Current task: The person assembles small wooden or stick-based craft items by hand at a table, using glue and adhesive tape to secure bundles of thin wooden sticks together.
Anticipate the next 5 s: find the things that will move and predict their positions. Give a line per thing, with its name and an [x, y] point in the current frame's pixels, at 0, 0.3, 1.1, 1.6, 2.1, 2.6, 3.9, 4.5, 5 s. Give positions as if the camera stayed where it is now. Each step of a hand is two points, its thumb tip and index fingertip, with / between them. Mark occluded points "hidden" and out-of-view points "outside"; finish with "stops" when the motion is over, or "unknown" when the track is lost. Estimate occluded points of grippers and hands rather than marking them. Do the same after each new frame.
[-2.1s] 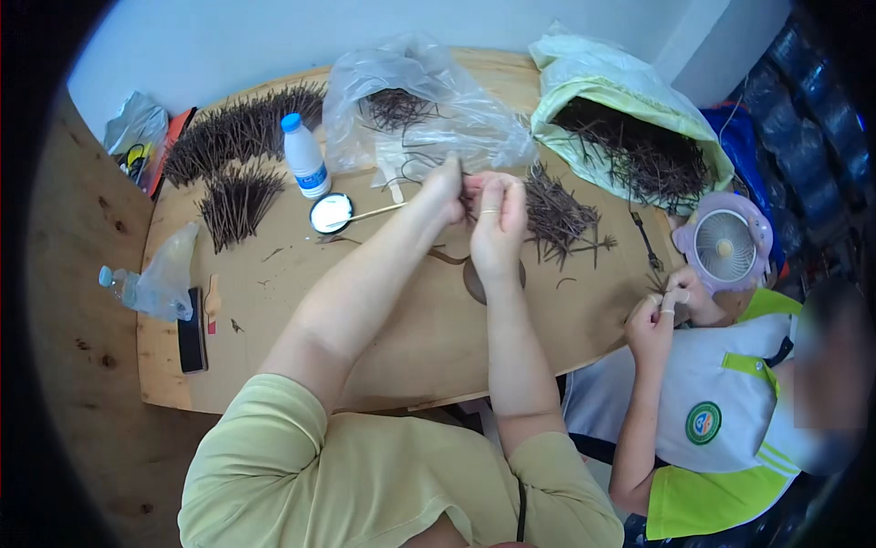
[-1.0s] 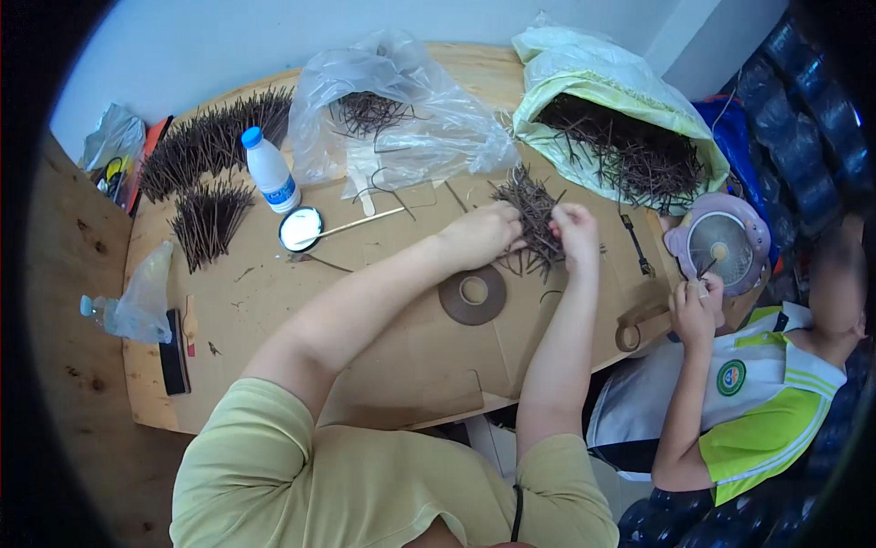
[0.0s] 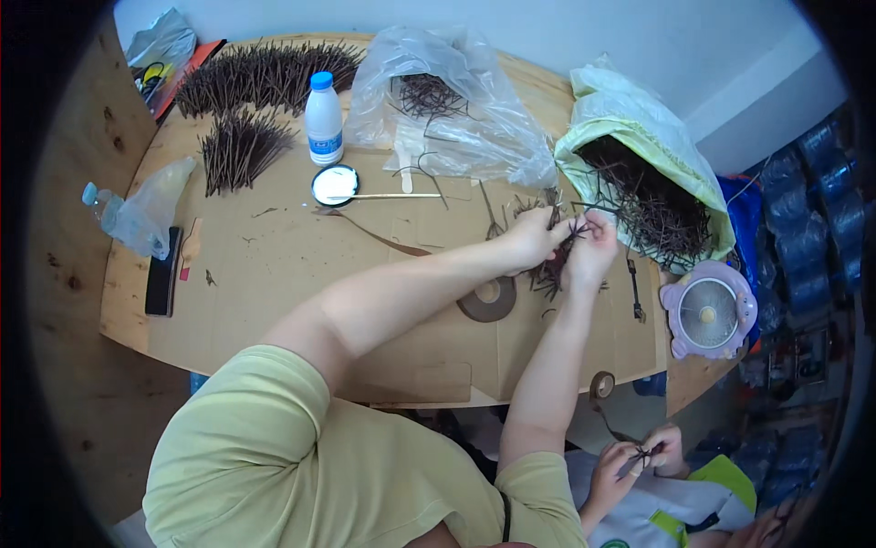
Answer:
bunch of thin brown wire scraps: [561, 230] [558, 214] [550, 182] [548, 197] [559, 171] [566, 231] [539, 195] [554, 185] [488, 131]
loose heap of branched brown twigs: [558, 247] [554, 250] [539, 253] [539, 253] [539, 253] [555, 256] [563, 242] [567, 244] [571, 230]
left hand: [567, 226]/[566, 232] [564, 219]/[567, 207] [564, 194]/[563, 184] [572, 217]/[569, 217] [550, 173]/[540, 152] [572, 248]/[576, 238] [554, 184]/[557, 197] [575, 183]/[568, 194] [504, 129]/[493, 133]
right hand: [579, 216]/[587, 213] [580, 201]/[583, 196] [605, 209]/[602, 209] [593, 202]/[585, 210] [600, 192]/[584, 204] [663, 212]/[645, 216] [583, 221]/[574, 212] [600, 214]/[578, 222] [561, 226]/[539, 236]

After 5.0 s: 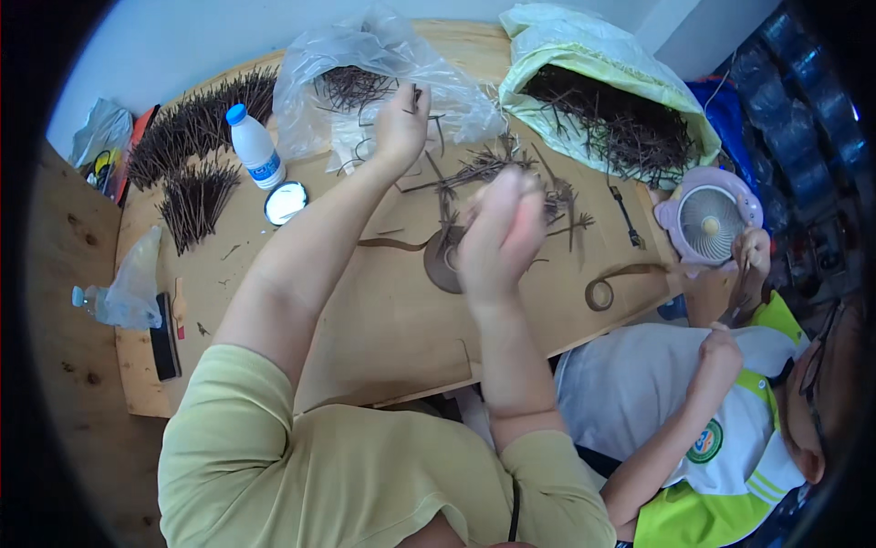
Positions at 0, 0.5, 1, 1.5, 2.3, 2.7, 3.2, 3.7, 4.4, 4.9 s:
branched brown twig: hidden hidden hidden hidden hidden hidden hidden [535, 277] [529, 279] [383, 314]
bunch of thin brown wire scraps: [415, 100] [469, 119] [382, 91] [373, 81] hidden hidden hidden hidden hidden hidden
bent dark wire: [366, 157] [366, 157] [366, 157] [366, 157] [366, 157] [366, 157] [370, 111] [375, 121] stops
left hand: [430, 93]/[422, 100] [480, 113]/[469, 120] [402, 83]/[401, 104] [382, 87]/[370, 98] [415, 130]/[416, 100] [411, 141]/[400, 143] [378, 94]/[373, 97] [345, 105]/[354, 85] [405, 281]/[408, 283] [405, 341]/[410, 322]
right hand: [499, 178]/[481, 194] [480, 161]/[468, 178] [522, 191]/[562, 168] [562, 199]/[570, 191] [563, 194]/[556, 188] [511, 187]/[512, 174] [556, 202]/[556, 189] [626, 305]/[628, 297] [531, 293]/[535, 297] [398, 335]/[397, 329]

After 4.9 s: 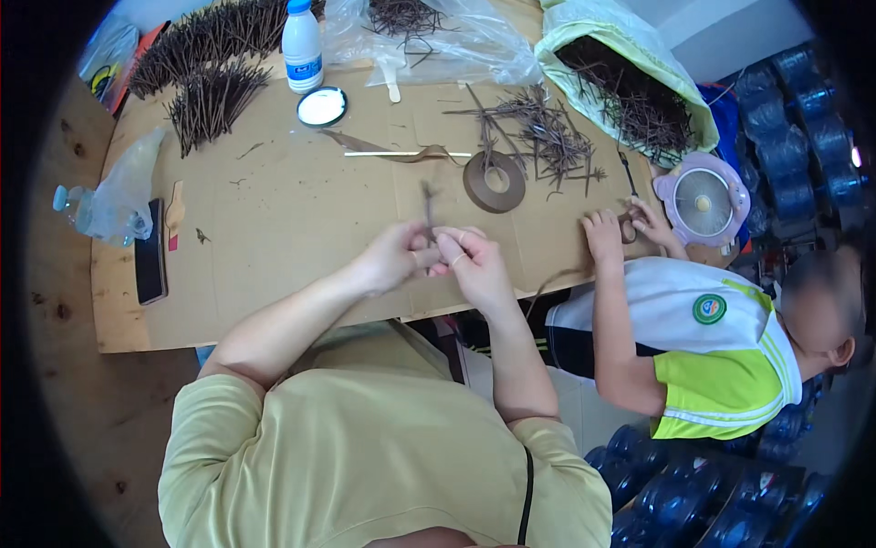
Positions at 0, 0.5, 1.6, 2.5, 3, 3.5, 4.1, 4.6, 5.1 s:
branched brown twig: [430, 216] [260, 160] [281, 155] [282, 157] [283, 157] [336, 174] [397, 212] [367, 242] [394, 220]
small brown tape roll with loose strip: [626, 230] hidden [593, 244] [565, 249] [599, 209] [530, 215] [496, 218] [466, 229] [476, 232]
left hand: [441, 251]/[444, 235] [285, 183]/[283, 172] [295, 184]/[297, 172] unknown
right hand: [441, 240]/[436, 237] [431, 171]/[432, 167] [627, 226]/[625, 227] [588, 225]/[587, 226] [574, 233]/[575, 234] [514, 228]/[495, 237] [461, 217]/[442, 212] [458, 226]/[454, 214] [460, 228]/[461, 214]

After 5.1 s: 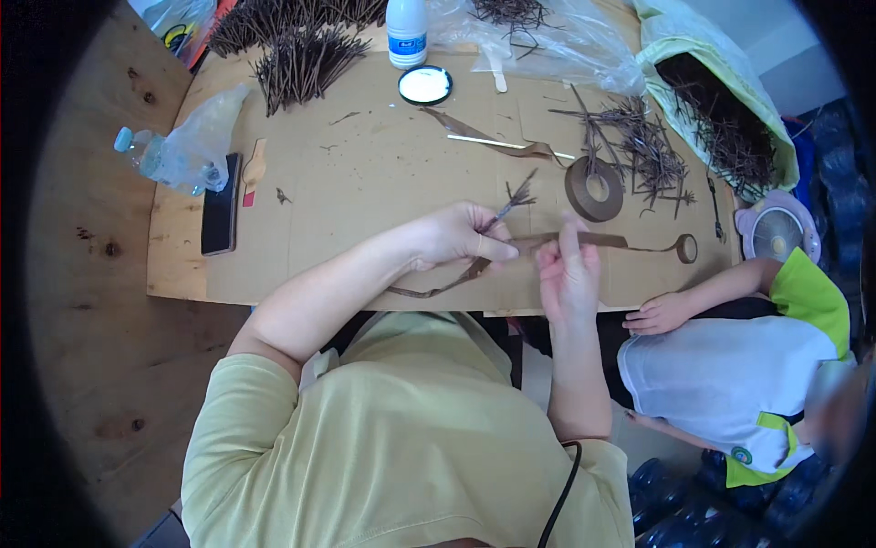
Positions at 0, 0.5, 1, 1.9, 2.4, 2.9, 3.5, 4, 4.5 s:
branched brown twig: [501, 212] [441, 210] [366, 196] [352, 199] [364, 200] [328, 192] [326, 198] [345, 197] [365, 218]
small brown tape roll with loose strip: [582, 240] [537, 238] [499, 229] [515, 265] [522, 257] [511, 265] [498, 257] [508, 254] [506, 252]
left hand: [514, 257]/[507, 254] [447, 250]/[451, 246] [376, 239]/[379, 234] [398, 212]/[392, 213] [406, 215]/[393, 217] [369, 205]/[358, 212] [359, 211]/[361, 214] [381, 232]/[389, 208] [401, 227]/[397, 241]
right hand: [562, 231]/[563, 217] [536, 233]/[541, 223] [497, 314]/[498, 318] [420, 235]/[424, 238] [427, 237]/[424, 235] [421, 264]/[423, 246] [405, 251]/[403, 237] [423, 244]/[425, 236] [425, 249]/[426, 251]

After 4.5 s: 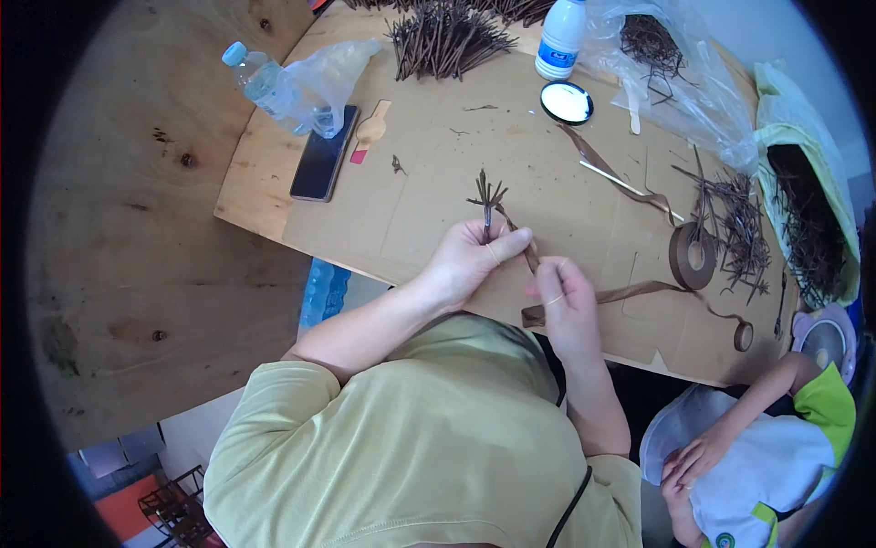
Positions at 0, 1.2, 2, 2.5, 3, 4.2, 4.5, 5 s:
branched brown twig: [487, 218] [504, 196] [525, 176] [512, 142] [509, 139] [515, 137] stops
small brown tape roll with loose strip: [612, 295] [621, 292] [626, 284] [625, 271] [589, 274] [577, 274] [570, 272] [565, 268]
left hand: [521, 238]/[512, 251] [544, 232]/[541, 233] [549, 209]/[547, 214] [535, 178]/[532, 179] [533, 175]/[530, 171] [540, 175]/[536, 171] stops
right hand: [537, 267]/[536, 269] [563, 250]/[555, 251] [562, 228]/[558, 234] [550, 207]/[559, 200] [591, 141]/[596, 118] [596, 137]/[588, 111] [562, 162]/[526, 127] [565, 164]/[543, 136]

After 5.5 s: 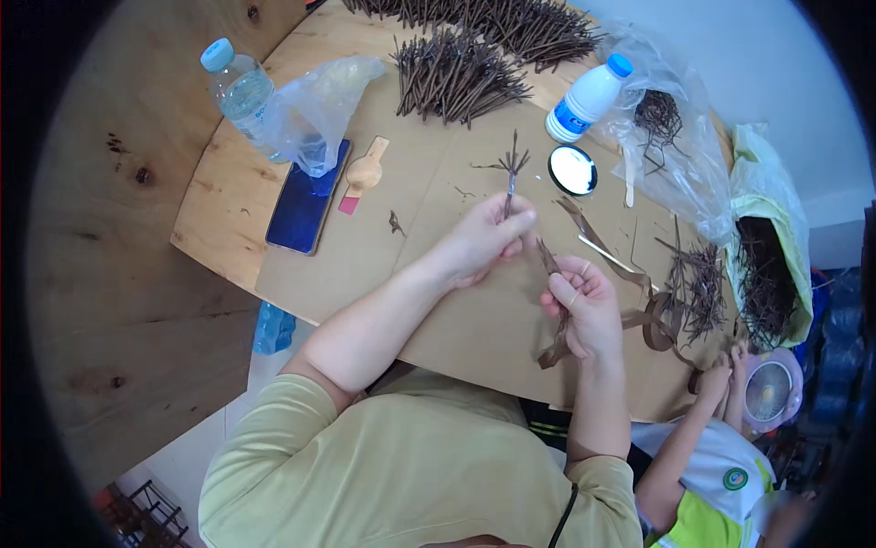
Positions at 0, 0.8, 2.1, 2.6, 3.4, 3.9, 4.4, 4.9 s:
branched brown twig: [511, 188] [621, 314] [612, 318] [613, 325] [611, 324] [607, 319] [604, 321] [589, 319]
small brown tape roll with loose strip: [558, 342] [593, 382] [595, 364] [597, 370] [592, 373] [597, 374] [598, 388] [604, 394]
left hand: [533, 219]/[532, 222] [597, 337]/[616, 291] [583, 338]/[608, 310] [583, 345]/[609, 317] [593, 337]/[614, 308] [590, 323]/[607, 307] [603, 323]/[605, 281] [610, 306]/[614, 290]
right hand: [556, 277]/[558, 261] [625, 325]/[622, 325] [625, 329]/[622, 322] [624, 331]/[623, 321] [617, 332]/[616, 317] [614, 324]/[615, 305] [607, 319]/[605, 316] [600, 336]/[592, 325]

